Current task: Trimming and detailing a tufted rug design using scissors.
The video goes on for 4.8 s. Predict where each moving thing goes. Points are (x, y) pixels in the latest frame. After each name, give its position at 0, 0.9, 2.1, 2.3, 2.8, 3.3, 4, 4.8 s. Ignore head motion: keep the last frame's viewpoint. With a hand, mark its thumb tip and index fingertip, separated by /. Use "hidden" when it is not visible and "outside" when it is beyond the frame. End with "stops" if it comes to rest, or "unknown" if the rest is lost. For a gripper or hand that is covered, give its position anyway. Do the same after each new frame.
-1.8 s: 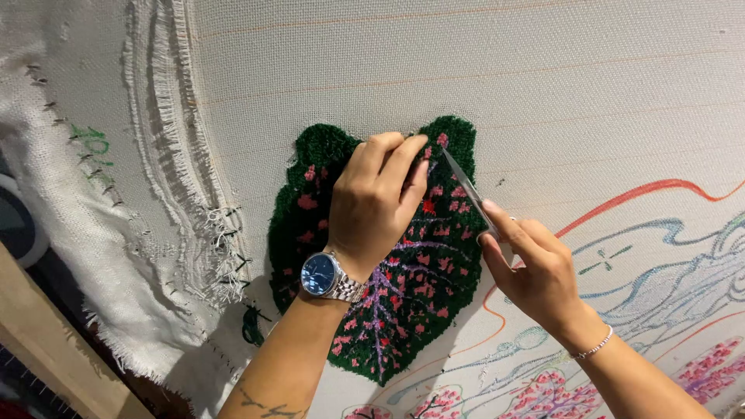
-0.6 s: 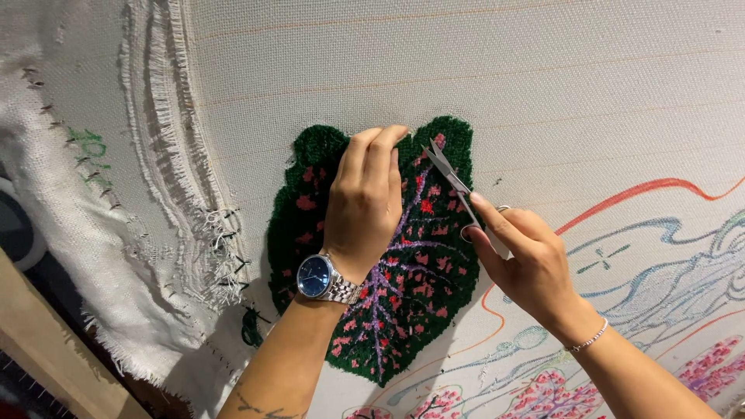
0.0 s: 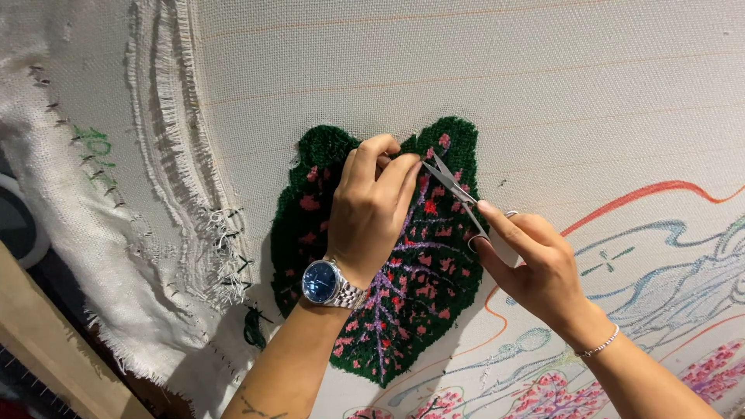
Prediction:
silver metal scissors: (462, 196) (458, 204) (460, 212) (459, 213) (448, 215) (453, 222) (455, 217) (431, 219)
left hand: (417, 167)/(413, 155) (412, 183)/(399, 159) (418, 198)/(408, 171) (416, 189)/(410, 178) (412, 189)/(407, 180) (407, 201)/(401, 185) (398, 205)/(395, 181) (393, 192)/(390, 181)
right hand: (479, 245)/(481, 202) (475, 257)/(480, 211) (478, 262)/(481, 219) (479, 262)/(480, 220) (475, 253)/(462, 217) (475, 269)/(474, 227) (474, 265)/(473, 225) (456, 259)/(447, 224)

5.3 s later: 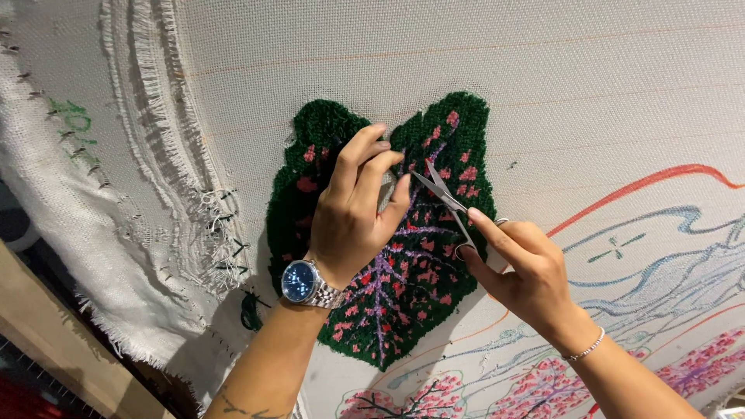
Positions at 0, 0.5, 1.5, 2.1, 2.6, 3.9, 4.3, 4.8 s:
silver metal scissors: (452, 204) (434, 201) (419, 203) (426, 205) (422, 196) (426, 182) stops
left hand: (404, 177)/(397, 156) (405, 161)/(399, 155) (407, 154)/(401, 147) (408, 160)/(398, 136) (395, 145)/(403, 124) (409, 134)/(404, 124) (396, 133)/(398, 111) (404, 133)/(403, 121)
right hand: (468, 251)/(472, 210) (445, 246)/(451, 207) (415, 254)/(431, 216) (413, 258)/(438, 221) (415, 248)/(434, 210) (422, 238)/(441, 199) (428, 238)/(441, 196) (426, 240)/(447, 203)

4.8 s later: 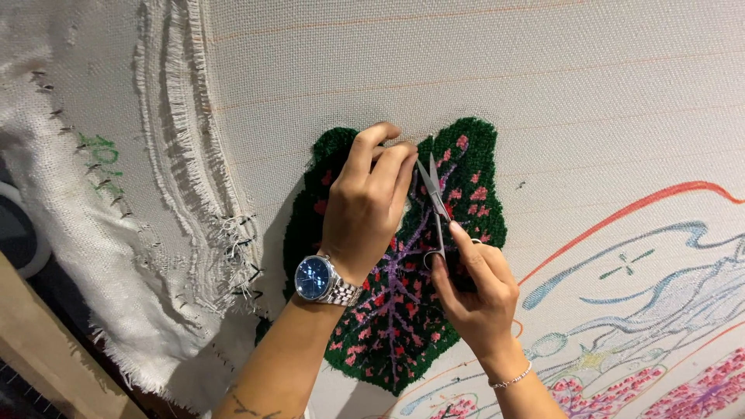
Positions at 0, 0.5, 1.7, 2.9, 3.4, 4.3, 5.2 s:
silver metal scissors: (439, 206) (434, 199) (447, 219) (456, 200) (468, 195) (464, 196) (451, 192)
left hand: (412, 158)/(411, 147) (402, 150)/(403, 143) (407, 188)/(401, 172) (388, 200)/(381, 183) (400, 182)/(394, 172) (399, 180)/(394, 169) (395, 175)/(390, 166)
right hand: (436, 260)/(455, 223) (441, 250)/(446, 213) (454, 268)/(465, 228) (501, 233)/(476, 196) (508, 234)/(493, 195) (506, 235)/(488, 195) (492, 228)/(471, 191)

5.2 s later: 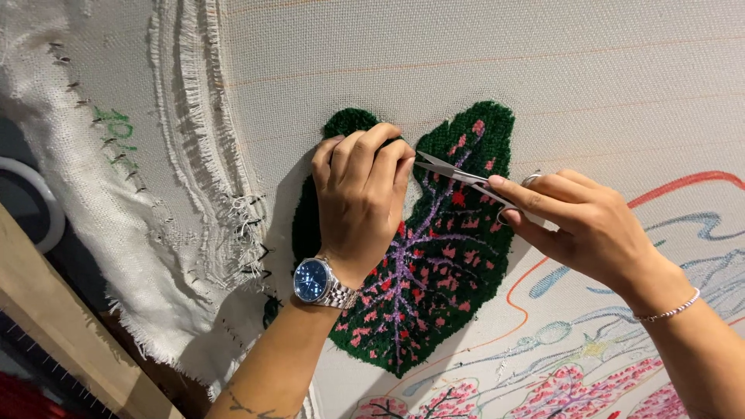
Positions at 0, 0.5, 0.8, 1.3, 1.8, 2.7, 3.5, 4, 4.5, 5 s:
silver metal scissors: (468, 178) (487, 191) (474, 194) (488, 195) (505, 207) (509, 210) (567, 267) (508, 288) (479, 266) (472, 231)
left hand: (412, 158)/(407, 148) (425, 182)/(420, 168) (419, 173)/(417, 164) (420, 184)/(422, 158) (431, 184)/(418, 181) (455, 219)/(442, 214) (495, 248)/(466, 183) (512, 320)/(503, 286) (483, 283)/(488, 277) (477, 249)/(475, 235)
right hand: (508, 217)/(490, 178) (527, 234)/(511, 192) (517, 235)/(499, 194) (523, 244)/(516, 192) (540, 246)/(531, 205) (539, 263)/(537, 213) (550, 316)/(556, 287) (505, 343)/(510, 312) (484, 315)/(496, 279) (487, 277)/(491, 239)

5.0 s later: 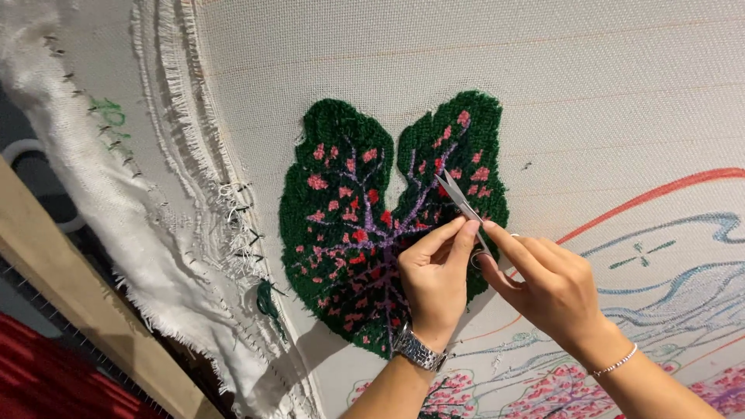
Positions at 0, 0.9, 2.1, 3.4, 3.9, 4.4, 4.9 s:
silver metal scissors: (468, 211) (471, 211) (476, 208) (543, 275) (507, 277) (490, 233) (461, 203)
left hand: (473, 229)/(471, 214) (467, 223)/(472, 215) (466, 230)/(468, 219) (528, 329)/(514, 342) (419, 232)/(368, 202) (454, 247)/(436, 201) (406, 215)/(384, 175)
right hand: (483, 256)/(489, 219) (480, 257)/(497, 218) (487, 256)/(502, 224) (521, 283)/(516, 285) (475, 303)/(486, 293) (469, 276)/(483, 255) (486, 244)/(505, 220)

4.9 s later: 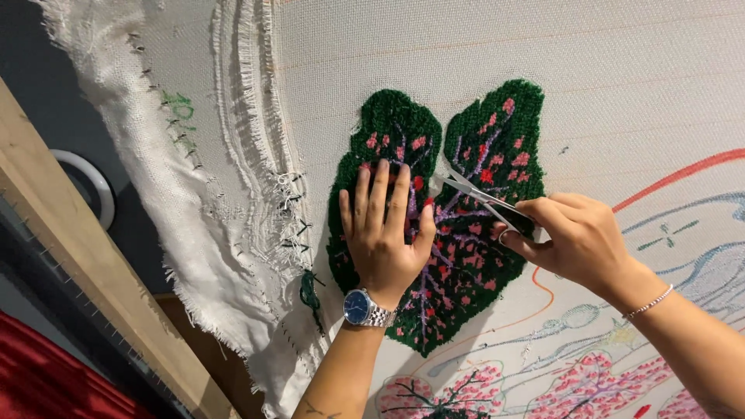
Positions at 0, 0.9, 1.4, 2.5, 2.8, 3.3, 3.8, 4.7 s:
silver metal scissors: (480, 196) (467, 194) (475, 196) (464, 179) (463, 178) (480, 177) stops
left hand: (426, 206)/(406, 168) (423, 204)/(404, 170) (420, 172)/(415, 165) (410, 177)/(402, 153) (409, 177)/(400, 150) (422, 167)/(419, 153) (408, 158)/(407, 143) (396, 146)/(390, 141)
right hand: (505, 234)/(522, 212) (490, 225)/(509, 219) (506, 234)/(520, 206) (504, 213)/(522, 199) (503, 210)/(512, 194) (516, 214)/(537, 191) (517, 206)/(539, 193) (520, 205)/(539, 187)

